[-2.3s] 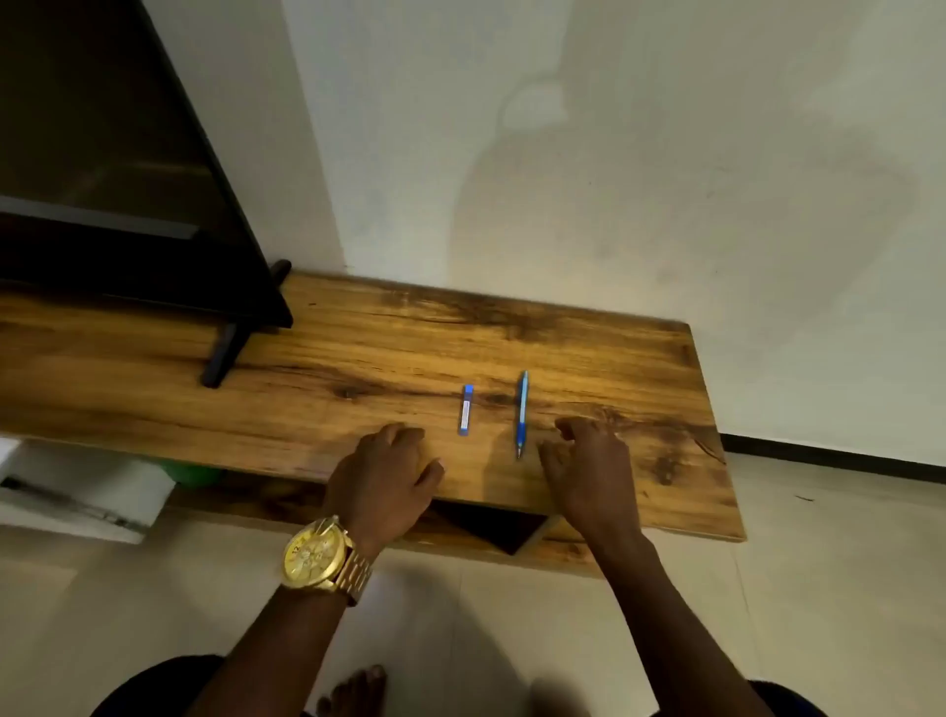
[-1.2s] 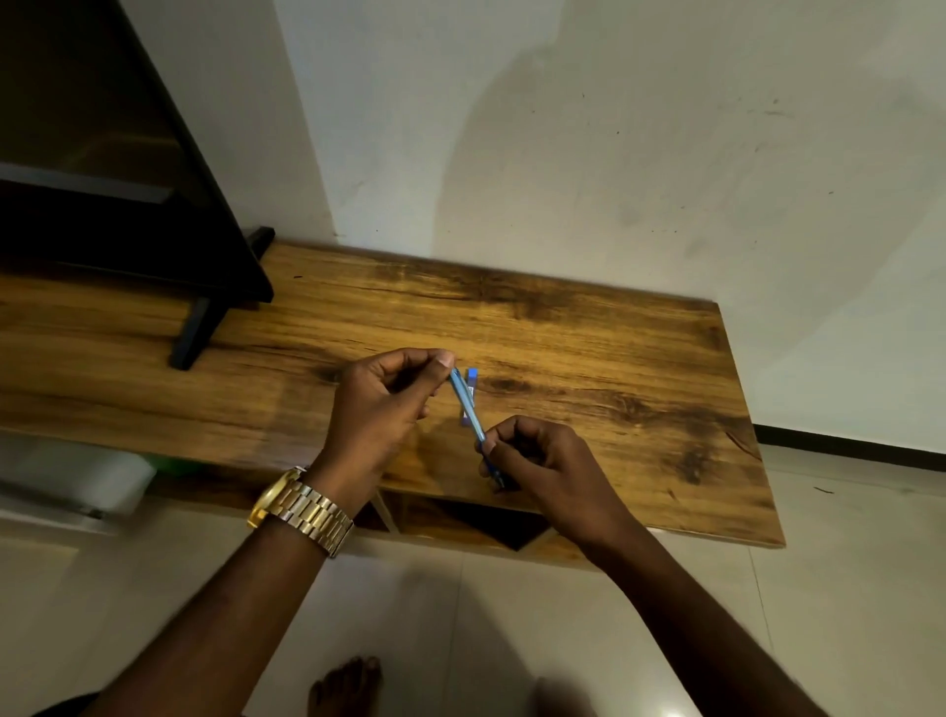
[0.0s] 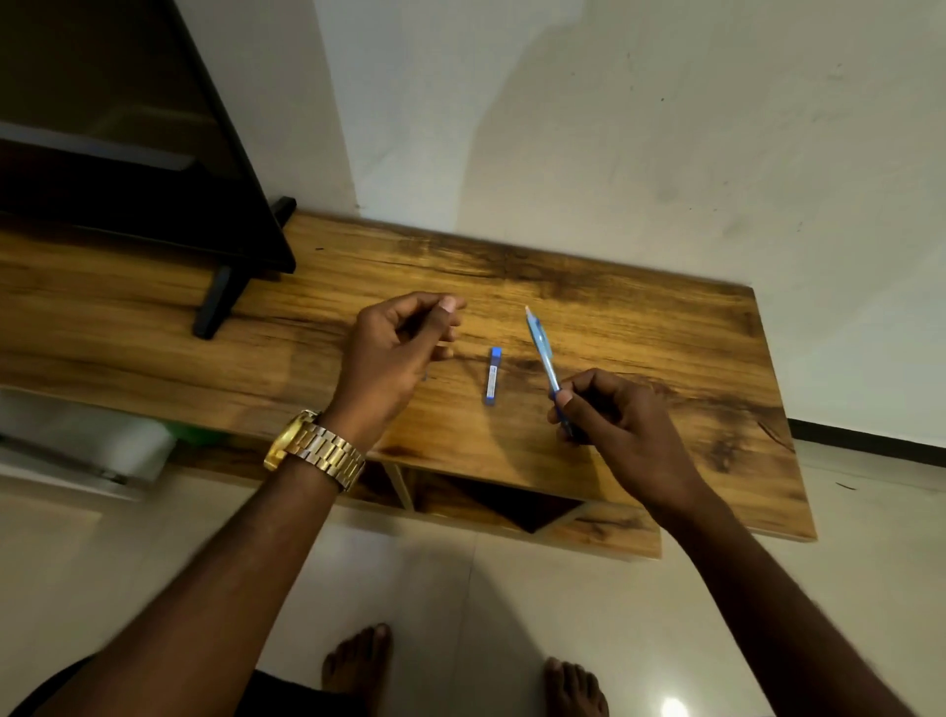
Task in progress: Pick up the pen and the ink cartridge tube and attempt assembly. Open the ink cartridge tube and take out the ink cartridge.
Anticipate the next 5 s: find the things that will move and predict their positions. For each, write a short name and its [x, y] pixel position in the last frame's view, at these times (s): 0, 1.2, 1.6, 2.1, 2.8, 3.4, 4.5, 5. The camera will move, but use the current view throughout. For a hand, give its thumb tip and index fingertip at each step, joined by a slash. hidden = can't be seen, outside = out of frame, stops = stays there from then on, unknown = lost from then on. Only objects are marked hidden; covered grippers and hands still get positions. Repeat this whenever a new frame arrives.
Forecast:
blue pen: [548, 370] [572, 356] [593, 353] [589, 388] [591, 376] stops
translucent cartridge tube: [492, 380] [492, 380] [492, 380] [492, 380] [496, 384] [564, 379] [543, 399] [597, 376]
small blue tube cap: [495, 352] [495, 352] [495, 352] [495, 352] [514, 362] [561, 350] hidden hidden
left hand: [449, 308]/[461, 302] [456, 359]/[442, 356] [450, 337]/[442, 338] [492, 387]/[476, 383] [500, 396]/[483, 397] [538, 368]/[524, 361] [511, 347]/[512, 347] [492, 377]/[487, 372]
right hand: [564, 397]/[554, 402] [581, 382]/[569, 386] [595, 375]/[584, 380] [579, 403]/[589, 403] [654, 334]/[627, 353] [552, 373]/[539, 387] [537, 394]/[523, 401] [593, 349]/[575, 350]

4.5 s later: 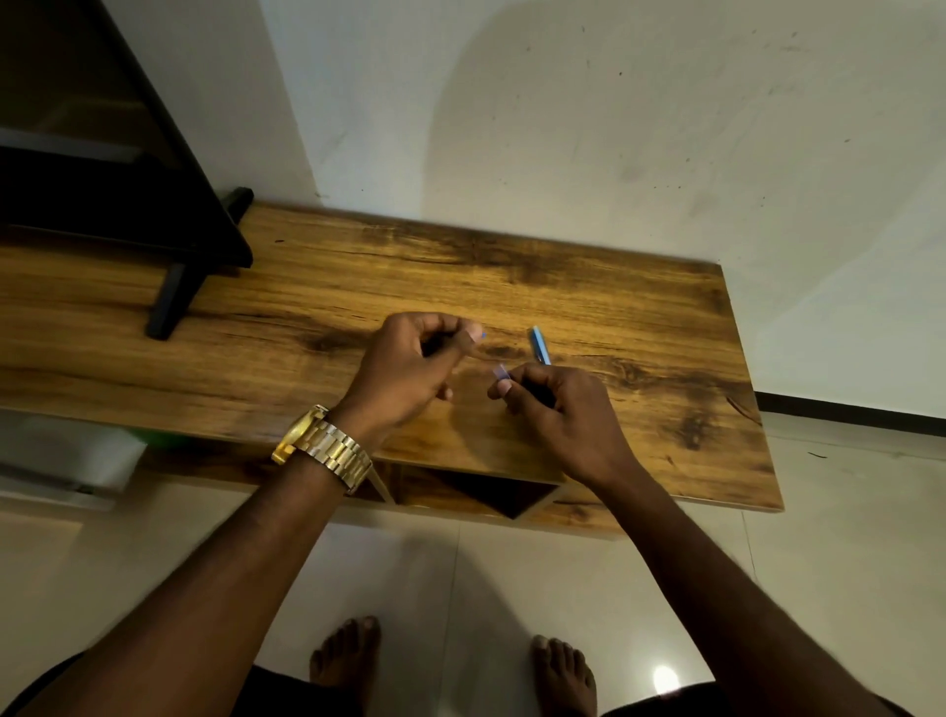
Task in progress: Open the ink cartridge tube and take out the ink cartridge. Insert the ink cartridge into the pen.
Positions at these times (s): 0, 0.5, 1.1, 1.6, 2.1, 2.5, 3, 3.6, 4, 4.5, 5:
translucent cartridge tube: [511, 386] [562, 360] [500, 368] [504, 345] [549, 336] [508, 407] stops
thin dark refill cartridge: hidden hidden hidden [459, 402] [434, 380] [391, 378] [413, 419] [456, 425] [467, 393] [489, 348] [459, 334]
left hand: [477, 334]/[479, 334] [461, 365]/[456, 361] [371, 313]/[489, 302] [388, 322]/[489, 297] [337, 306]/[453, 277] [279, 311]/[405, 274] [295, 338]/[429, 298] [384, 336]/[504, 339] [385, 333]/[492, 336] [490, 358]/[488, 350] [452, 334]/[452, 335]
right hand: [506, 381]/[492, 389] [558, 332]/[540, 334] [479, 376]/[477, 371] [502, 337]/[490, 351] [539, 348]/[549, 346] [498, 395]/[511, 402] [469, 387]/[470, 386] [469, 419]/[456, 398] [480, 392]/[478, 384] [498, 352]/[499, 347] [544, 341]/[548, 329]

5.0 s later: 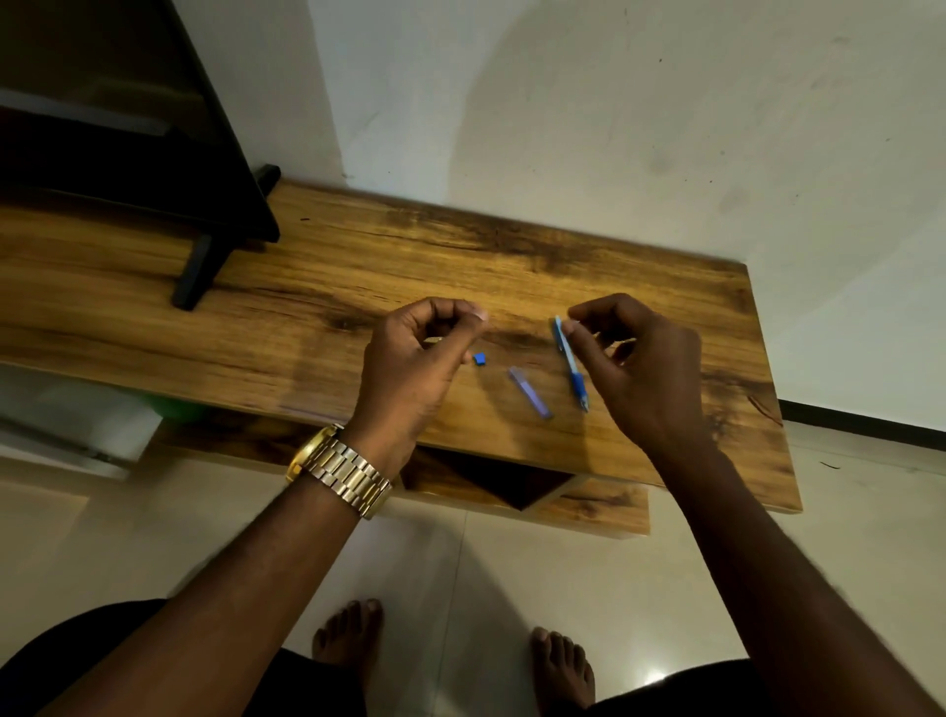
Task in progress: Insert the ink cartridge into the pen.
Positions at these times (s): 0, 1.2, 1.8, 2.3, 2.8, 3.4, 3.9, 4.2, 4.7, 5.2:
blue pen: [571, 364] [539, 359] [536, 355] [534, 356] [524, 360] [587, 315] [620, 306] [609, 308] [586, 328] [530, 347]
tiny metallic pen end piece: [443, 341] [443, 341] [443, 341] [443, 341] [443, 341] [443, 341] [443, 341] [444, 339] [482, 285] [501, 293]
left hand: [479, 315]/[479, 316] [463, 297]/[469, 296] [464, 299]/[469, 297] [466, 305]/[468, 301] [492, 322]/[491, 304] [481, 360]/[481, 339] [428, 318]/[428, 291] [450, 328]/[443, 313] [473, 291]/[472, 285] [488, 299]/[491, 288]
right hand: [571, 327]/[574, 316] [536, 365]/[540, 350] [539, 362]/[537, 345] [540, 360]/[534, 344] [526, 360]/[524, 348] [595, 312]/[591, 305] [630, 301]/[625, 293] [619, 303]/[615, 295] [586, 327]/[585, 318] [533, 349]/[531, 341]

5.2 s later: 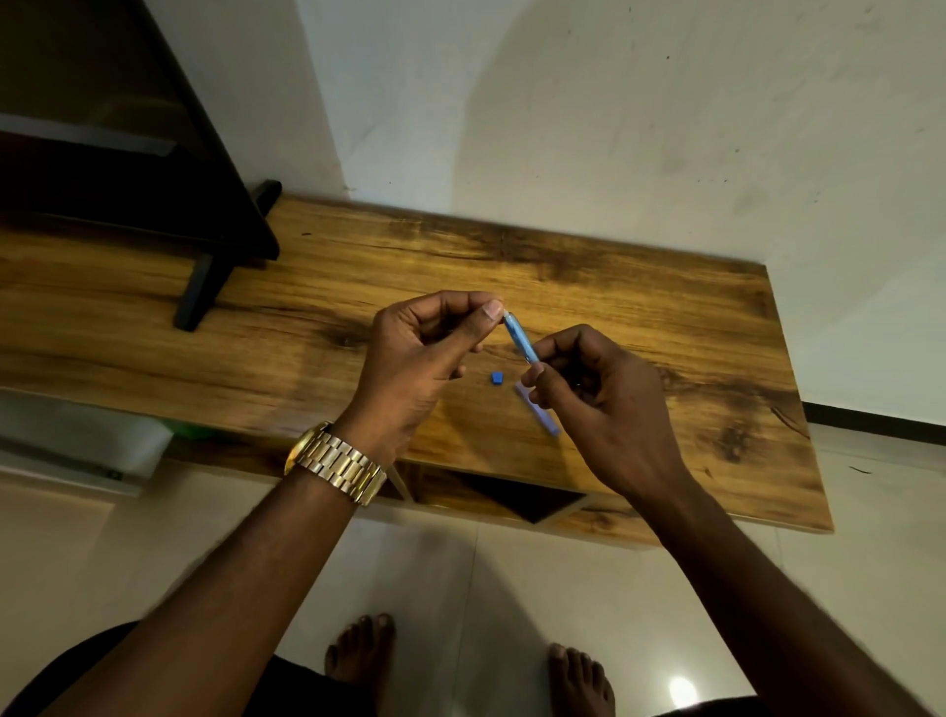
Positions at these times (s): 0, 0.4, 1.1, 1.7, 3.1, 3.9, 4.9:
blue pen: [535, 364] [550, 369] [571, 366] [585, 340] [531, 372] [585, 339] [582, 347]
tiny metallic pen end piece: [503, 309] [505, 317] [509, 323] [547, 282] hidden hidden hidden
left hand: [489, 316]/[491, 303] [493, 321]/[495, 311] [494, 328]/[497, 314] [422, 356]/[417, 349] [485, 330]/[494, 318] [487, 354]/[485, 330] [505, 377]/[498, 367]
right hand: [538, 367]/[535, 359] [543, 371]/[539, 364] [555, 367]/[545, 359] [584, 345]/[572, 338] [534, 376]/[532, 365] [576, 340]/[576, 333] [544, 393]/[555, 377]

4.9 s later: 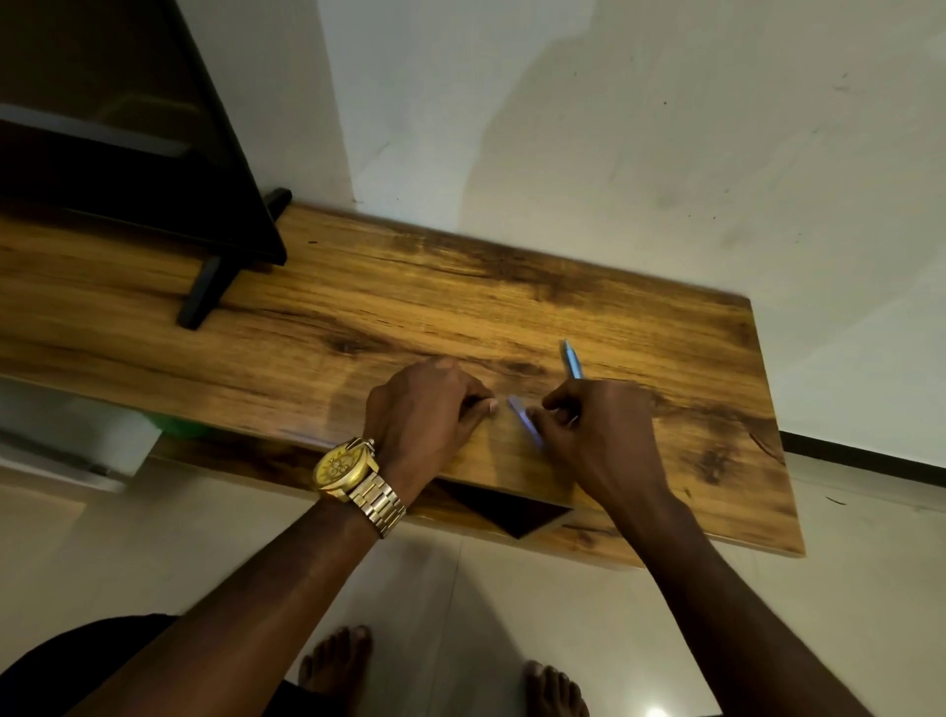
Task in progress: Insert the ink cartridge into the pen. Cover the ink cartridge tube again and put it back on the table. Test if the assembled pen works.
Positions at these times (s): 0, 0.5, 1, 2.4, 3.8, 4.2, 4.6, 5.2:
blue pen: [575, 371] [575, 371] [575, 371] [575, 371] [575, 371] [585, 373] [592, 374] [598, 340]
translucent cartridge tube: [526, 421] [518, 420] [521, 381] [533, 364] [521, 376] [457, 354] [482, 391] [480, 390]
small blue tube cap: hidden hidden hidden hidden hidden [448, 322] [491, 364] [489, 364]
left hand: [499, 391]/[492, 381] [490, 386]/[483, 382] [480, 346]/[483, 347] [482, 356]/[483, 358] [492, 357]/[495, 345] [461, 353]/[459, 344] [489, 386]/[480, 375] [462, 388]/[433, 315]
right hand: [535, 408]/[546, 394] [524, 419]/[531, 417] [519, 394]/[534, 386] [545, 376]/[555, 368] [521, 381]/[526, 375] [551, 363]/[570, 342] [572, 389]/[587, 372] [585, 335]/[572, 329]

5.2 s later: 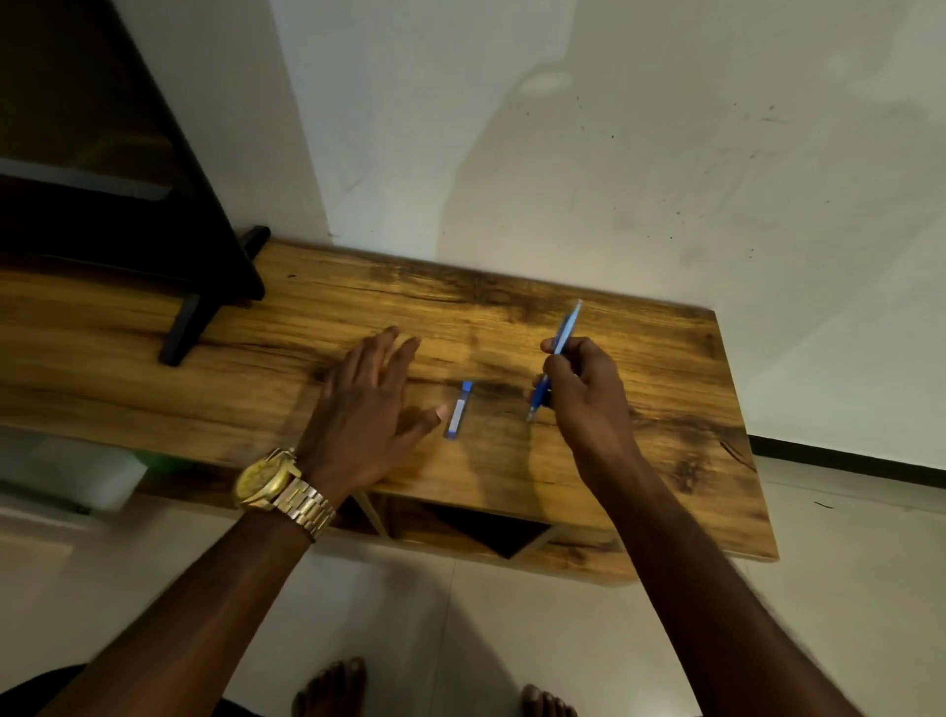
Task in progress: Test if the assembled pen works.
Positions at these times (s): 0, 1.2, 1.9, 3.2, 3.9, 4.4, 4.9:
blue pen: [554, 361] [530, 359] [544, 356] [557, 355] [570, 366] [576, 374] [574, 374]
left hand: [440, 410]/[410, 341] [446, 433]/[410, 361] stops
right hand: [554, 354]/[542, 349] [534, 347]/[582, 290] [548, 339]/[600, 283] [562, 337]/[607, 282] [577, 338]/[615, 291] [588, 338]/[614, 306] [588, 326]/[614, 297]

